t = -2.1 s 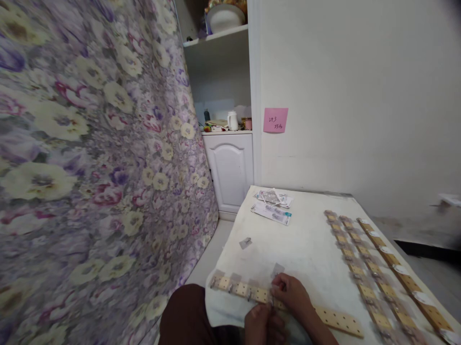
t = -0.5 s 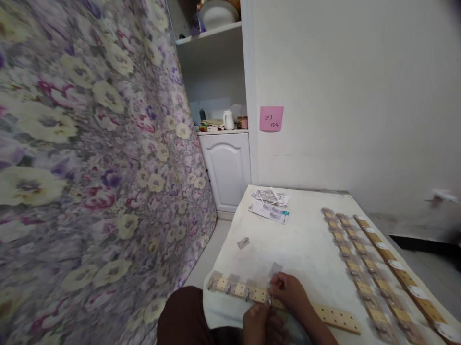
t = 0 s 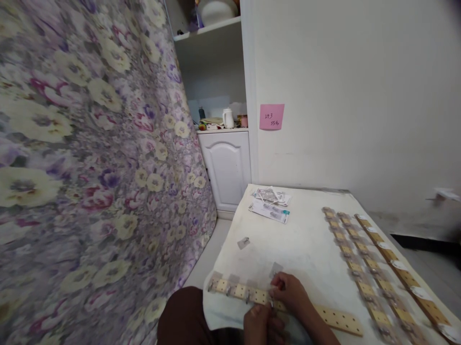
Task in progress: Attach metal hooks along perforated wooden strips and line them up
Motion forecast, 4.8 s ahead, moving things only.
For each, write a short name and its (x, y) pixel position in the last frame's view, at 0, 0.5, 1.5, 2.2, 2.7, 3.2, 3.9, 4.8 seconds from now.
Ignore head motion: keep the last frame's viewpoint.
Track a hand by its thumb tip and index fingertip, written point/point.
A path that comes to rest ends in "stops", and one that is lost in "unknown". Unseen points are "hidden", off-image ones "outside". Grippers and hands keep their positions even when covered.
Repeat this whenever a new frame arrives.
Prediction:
clear adhesive metal hook: (277, 269) (277, 269) (275, 268) (277, 267) (297, 294) (298, 301) (304, 334) (299, 305)
right hand: (275, 293)/(273, 288) (280, 282)/(278, 282) (286, 274)/(274, 262) (282, 269)/(279, 265) (296, 291)/(300, 295) (302, 297)/(299, 299) (312, 336)/(310, 337) (302, 297)/(299, 297)

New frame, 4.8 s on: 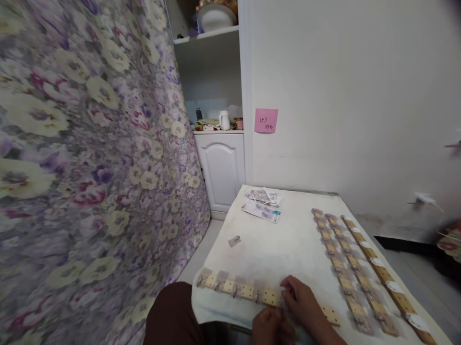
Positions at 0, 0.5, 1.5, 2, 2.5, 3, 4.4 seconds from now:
right hand: (287, 292)/(284, 293) (288, 290)/(284, 291) (287, 293)/(283, 290) (288, 293)/(283, 290) (287, 293)/(283, 290) (287, 294)/(284, 291) (295, 283)/(292, 282)

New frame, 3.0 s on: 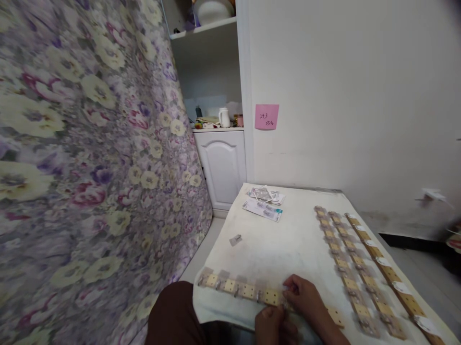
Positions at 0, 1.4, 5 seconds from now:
clear adhesive metal hook: (236, 240) (236, 240) (292, 292)
left hand: (283, 301)/(285, 319) (277, 301)/(286, 316) (292, 296)/(292, 302)
right hand: (289, 294)/(286, 291) (297, 283)/(294, 282) (294, 307)/(300, 311)

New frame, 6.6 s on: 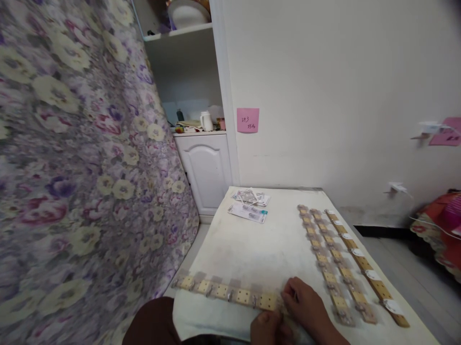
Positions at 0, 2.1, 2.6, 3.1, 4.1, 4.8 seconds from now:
clear adhesive metal hook: (283, 306) (301, 308) (301, 307) (301, 307) (302, 310) (301, 313)
right hand: (288, 294)/(289, 299) (301, 293)/(298, 296) (302, 297)/(299, 296) (301, 300)/(300, 298) (298, 302)/(297, 297) (263, 291)/(260, 284)

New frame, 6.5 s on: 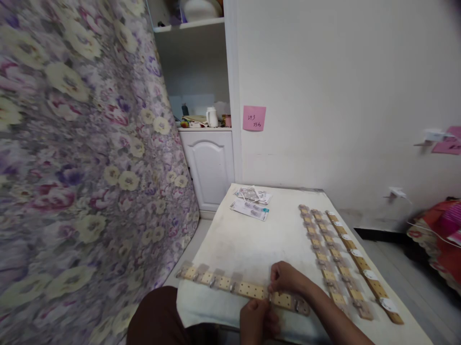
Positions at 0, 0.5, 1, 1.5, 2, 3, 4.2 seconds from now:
clear adhesive metal hook: (234, 285) (234, 285) (234, 285) (234, 285) (232, 286) (244, 288) (245, 289)
left hand: (267, 297)/(267, 310) (270, 295)/(269, 310) (269, 296)/(270, 311) (268, 296)/(269, 312) (232, 292)/(234, 299) (242, 289)/(242, 303) (242, 290)/(241, 304)
right hand: (273, 291)/(273, 286) (273, 292)/(275, 286) (275, 293)/(272, 284) (273, 284)/(271, 280) (245, 278)/(242, 274) (247, 285)/(249, 281) (248, 287)/(250, 283)

